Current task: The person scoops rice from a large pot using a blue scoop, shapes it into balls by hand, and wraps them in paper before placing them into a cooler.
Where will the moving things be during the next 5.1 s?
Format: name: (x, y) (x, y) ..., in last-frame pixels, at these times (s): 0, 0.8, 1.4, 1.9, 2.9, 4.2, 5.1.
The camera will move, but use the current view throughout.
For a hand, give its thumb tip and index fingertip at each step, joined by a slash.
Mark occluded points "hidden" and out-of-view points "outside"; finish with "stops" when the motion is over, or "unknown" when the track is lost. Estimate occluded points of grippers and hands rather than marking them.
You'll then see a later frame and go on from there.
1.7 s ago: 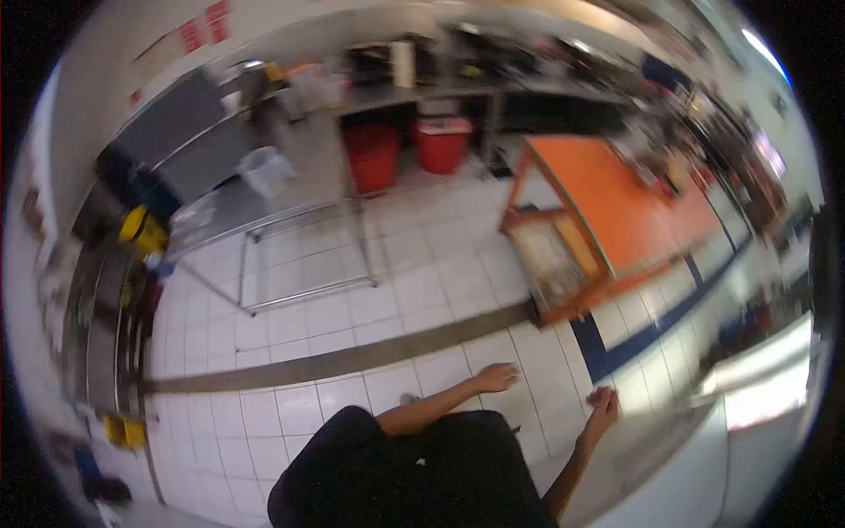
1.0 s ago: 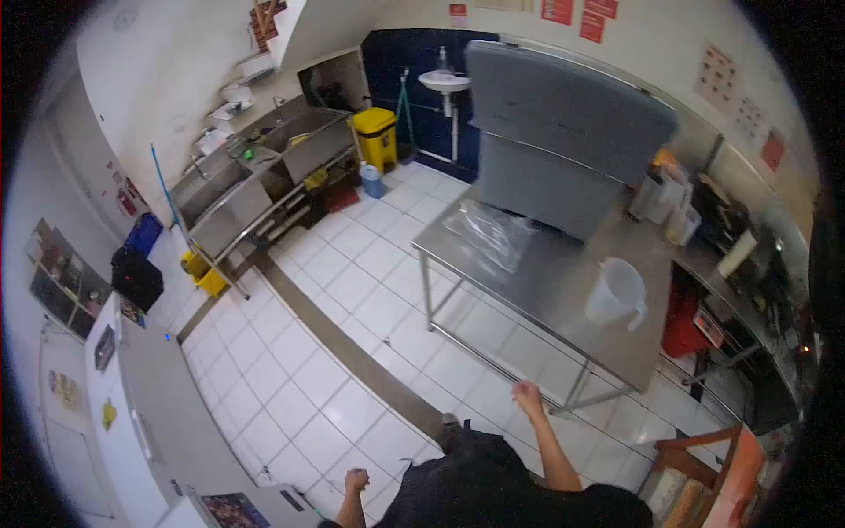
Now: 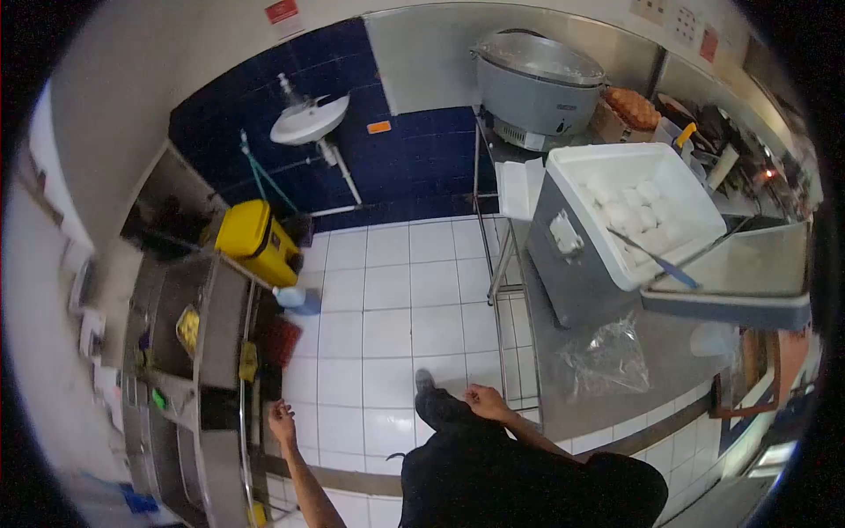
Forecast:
rice ball in white paper wrapper: (522, 189) (522, 189) (548, 184) (553, 191) (537, 186) (539, 179) (621, 124)
left hand: (283, 407)/(286, 404) (346, 259)/(343, 260) (532, 167)/(538, 167) (542, 178)/(565, 169) (516, 179)/(526, 180) (525, 181)/(541, 174) (534, 92)/(566, 89)
right hand: (466, 395)/(467, 394) (525, 200)/(514, 200) (547, 208)/(553, 220) (560, 217)/(563, 225) (530, 204)/(538, 201) (537, 183)/(545, 194) (608, 119)/(634, 138)

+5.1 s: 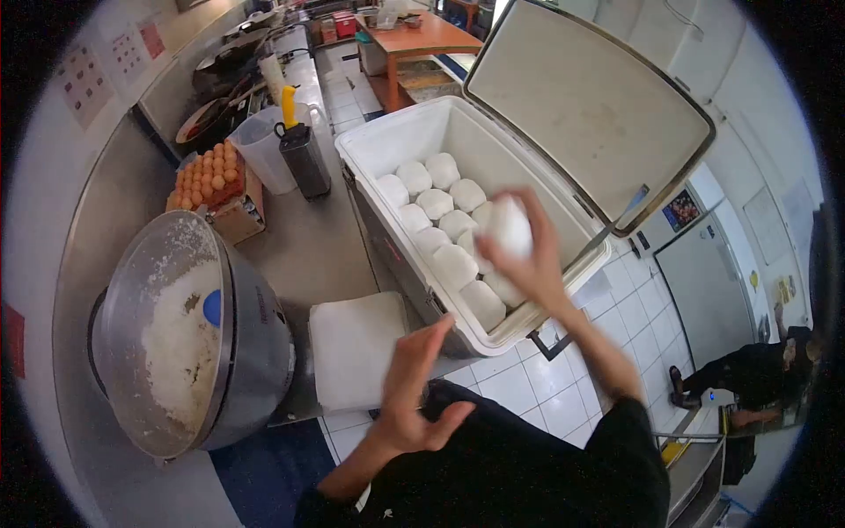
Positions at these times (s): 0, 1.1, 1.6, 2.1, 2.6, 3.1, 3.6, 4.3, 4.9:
blue plastic scoop: (213, 309) (225, 301) (170, 300) (231, 316) (174, 352) (221, 379) (187, 363) (319, 350) (370, 349)
rice ball in white paper wrapper: (508, 230) (490, 220) hidden hidden hidden hidden hidden hidden hidden
left hand: (465, 404)/(433, 332) (221, 316)/(223, 303) (174, 288)/(181, 285) (234, 307)/(241, 306) (185, 348)/(190, 357) (227, 369)/(231, 376) (199, 359)/(206, 369) (309, 349)/(335, 344) (376, 357)/(357, 341)
right hand: (473, 248)/(496, 210) (484, 226)/(489, 222) (521, 267)/(525, 256) (534, 291)/(536, 289) (526, 287)/(531, 279) (536, 287)/(535, 281) (528, 289)/(538, 276) (386, 385)/(387, 382) (406, 399)/(396, 387)

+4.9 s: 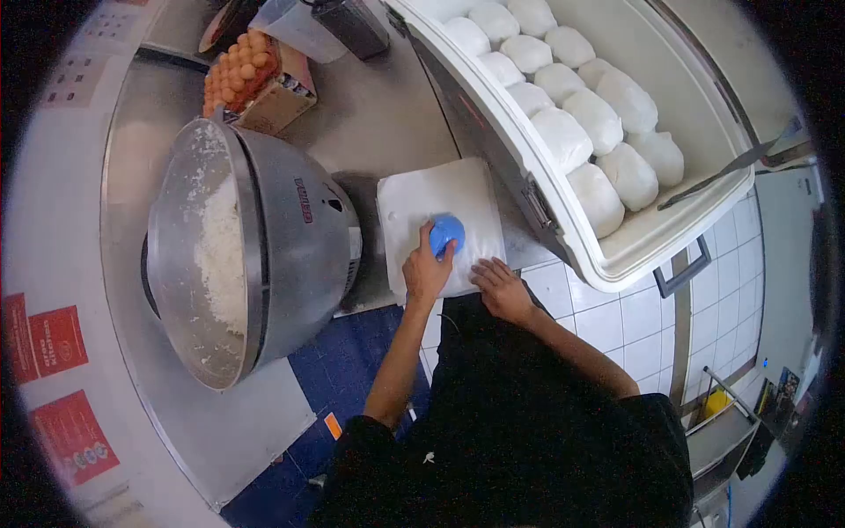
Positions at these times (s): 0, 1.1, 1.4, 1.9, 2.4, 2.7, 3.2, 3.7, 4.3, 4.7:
blue plastic scoop: (445, 236) (185, 354) (191, 296) (221, 290) (200, 251) (214, 266) (237, 310) (236, 282) (218, 258) (290, 293)
left hand: (453, 243)/(430, 223) (172, 365)/(154, 343) (178, 288)/(178, 284) (213, 279)/(214, 277) (194, 243)/(195, 239) (208, 255)/(209, 254) (231, 298)/(237, 301) (232, 271)/(247, 272) (208, 246)/(212, 248) (274, 279)/(283, 271)
right hand: (486, 293)/(475, 278) (424, 406)/(390, 368) (444, 328)/(451, 309) (380, 318)/(391, 291) (240, 354)/(254, 341) (238, 350)/(253, 341) (245, 350)/(253, 337) (246, 344)/(246, 331) (251, 345)/(253, 331) (252, 348)/(254, 331)

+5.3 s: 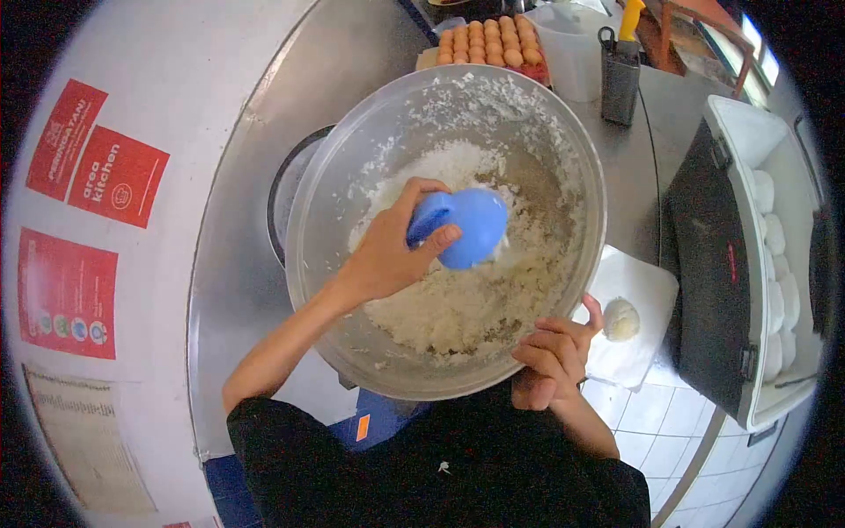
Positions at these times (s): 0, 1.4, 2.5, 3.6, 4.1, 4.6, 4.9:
blue plastic scoop: (466, 226) (460, 230) (419, 321) (512, 243) (409, 188) (487, 260) (475, 259)
left hand: (457, 233)/(447, 198) (461, 232)/(461, 209) (414, 300)/(424, 300) (498, 265)/(514, 230) (400, 175)/(400, 170) (467, 246)/(472, 246) (461, 235)/(468, 235)
right hand: (537, 373)/(518, 351) (532, 384)/(519, 352) (474, 388)/(477, 371) (513, 384)/(512, 353) (518, 353)/(524, 348) (512, 358)/(514, 338) (528, 363)/(521, 343)

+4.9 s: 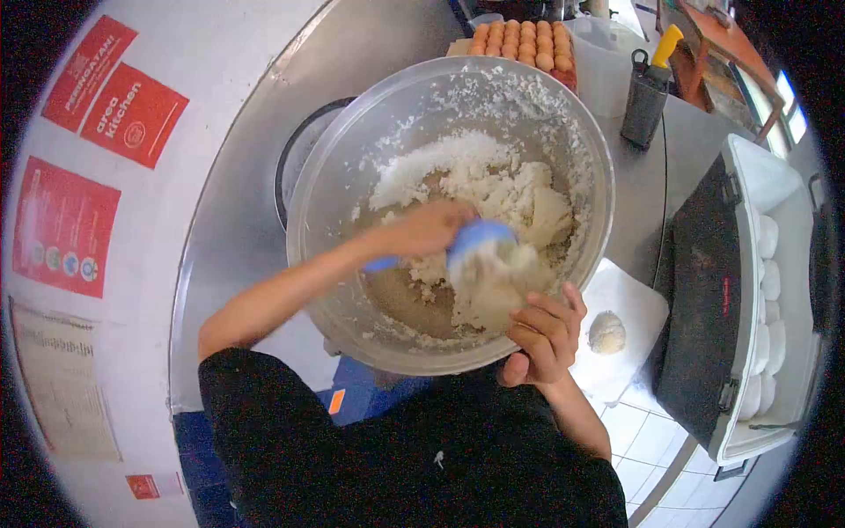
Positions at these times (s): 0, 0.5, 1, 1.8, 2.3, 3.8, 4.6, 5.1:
blue plastic scoop: (475, 246) (454, 177) (458, 182) (403, 202) (468, 295) (508, 212) (379, 200) (443, 158)
left hand: (466, 220)/(473, 221) (438, 174)/(438, 176) (446, 174)/(449, 181) (395, 193)/(394, 191) (460, 273)/(465, 276) (484, 202)/(488, 193) (377, 200)/(381, 209) (426, 168)/(426, 173)
right hand: (515, 352)/(511, 332) (540, 319)/(535, 299) (532, 324)/(529, 308) (533, 330)/(529, 319) (531, 327)/(523, 321) (545, 324)/(537, 320) (601, 219)/(620, 181) (595, 188)/(603, 150)

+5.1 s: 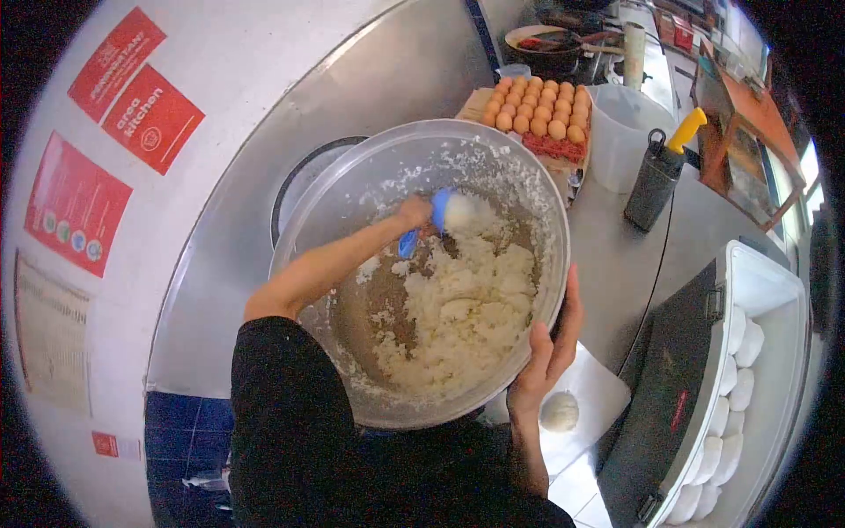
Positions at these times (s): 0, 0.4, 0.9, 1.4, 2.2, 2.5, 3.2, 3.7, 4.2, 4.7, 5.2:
blue plastic scoop: (442, 213) (513, 292) (416, 374) (413, 312) (490, 299) (431, 370) (489, 355) (479, 286) stops
left hand: (424, 220)/(424, 224) (506, 277)/(500, 276) (398, 380)/(425, 346) (385, 331)/(413, 297) (470, 319)/(481, 285) (410, 381)/(439, 353) (452, 357)/(484, 332) (415, 432)/(435, 404) (516, 448)/(525, 435) (552, 403)/(556, 398) (545, 421)/(550, 414)
right hand: (545, 319)/(575, 271) (548, 326)/(572, 279) (562, 344)/(586, 304) (530, 351)/(556, 314) (530, 354)/(540, 325) (527, 356)/(542, 329) (533, 357)/(557, 334) (533, 471)/(545, 459) (554, 469)/(558, 463) (588, 424)/(594, 421) (573, 433)/(563, 433)

